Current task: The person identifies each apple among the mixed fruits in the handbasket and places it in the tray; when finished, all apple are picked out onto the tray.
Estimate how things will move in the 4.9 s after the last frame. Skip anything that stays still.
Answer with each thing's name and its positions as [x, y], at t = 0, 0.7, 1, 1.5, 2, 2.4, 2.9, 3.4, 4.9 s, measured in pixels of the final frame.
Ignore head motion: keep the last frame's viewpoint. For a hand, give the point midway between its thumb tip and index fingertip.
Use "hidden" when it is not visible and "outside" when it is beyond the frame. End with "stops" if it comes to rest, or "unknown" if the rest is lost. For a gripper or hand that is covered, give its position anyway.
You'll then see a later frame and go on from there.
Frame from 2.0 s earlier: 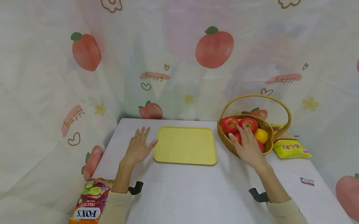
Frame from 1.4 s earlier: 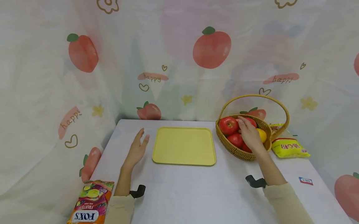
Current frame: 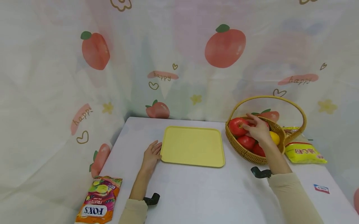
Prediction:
red apple: [238, 127] [238, 127] [237, 126] [230, 126] [219, 126] [210, 127] [199, 128] [190, 130] [175, 131]
right hand: [249, 119] [251, 119] [249, 119] [241, 119] [230, 119] [221, 120] [209, 122] [200, 123] [185, 125]

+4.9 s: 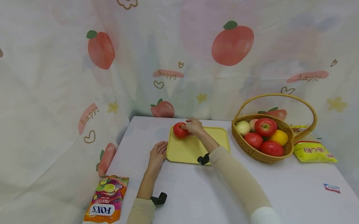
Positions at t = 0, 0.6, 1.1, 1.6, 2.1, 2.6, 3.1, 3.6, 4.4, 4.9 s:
right hand: [190, 124] [194, 124] [201, 119] [218, 115] [239, 115] [265, 115] [279, 116] stops

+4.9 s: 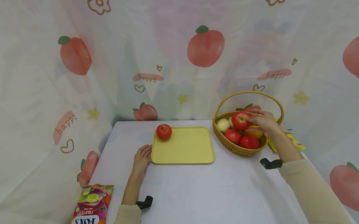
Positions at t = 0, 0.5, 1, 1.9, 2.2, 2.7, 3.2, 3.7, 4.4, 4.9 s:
red apple: [241, 121] [234, 120] [223, 122] [202, 123] [196, 124] [190, 126] [186, 128] [184, 130] stops
right hand: [253, 114] [244, 113] [234, 115] [212, 117] [206, 118] [199, 120] [196, 122] [193, 124] stops

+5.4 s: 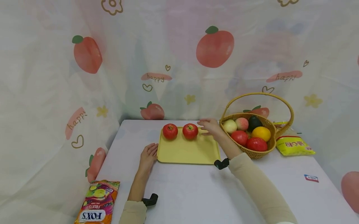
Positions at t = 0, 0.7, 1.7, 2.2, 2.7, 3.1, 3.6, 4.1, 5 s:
red apple: [257, 145] [257, 145] [257, 145] [257, 145] [257, 145] [257, 145] [257, 145] [259, 144] [256, 135]
right hand: [205, 121] [221, 116] [251, 118] [261, 123] [263, 129] [260, 131] [257, 137] [256, 135] [259, 125]

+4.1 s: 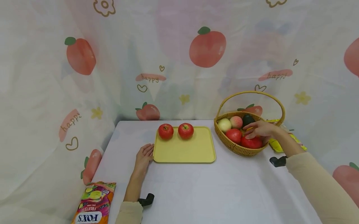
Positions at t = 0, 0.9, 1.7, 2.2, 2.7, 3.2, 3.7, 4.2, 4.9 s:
red apple: [252, 141] [248, 132] [234, 122] [224, 124] [212, 125] [201, 128] [193, 129] [183, 131] [175, 135]
right hand: [250, 133] [252, 123] [242, 114] [232, 117] [222, 118] [210, 122] [200, 124] [190, 127] [182, 130]

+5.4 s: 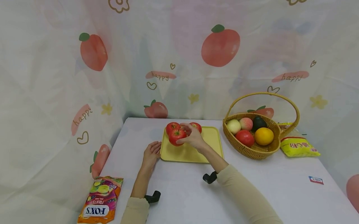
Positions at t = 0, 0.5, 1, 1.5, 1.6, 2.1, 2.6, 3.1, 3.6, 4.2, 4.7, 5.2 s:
red apple: [177, 137] [174, 141] [171, 144] stops
right hand: [185, 132] [181, 136] [177, 140] [178, 140] [179, 139] [184, 134] [196, 125] [213, 119] [231, 117] [246, 117] [254, 124] [258, 126]

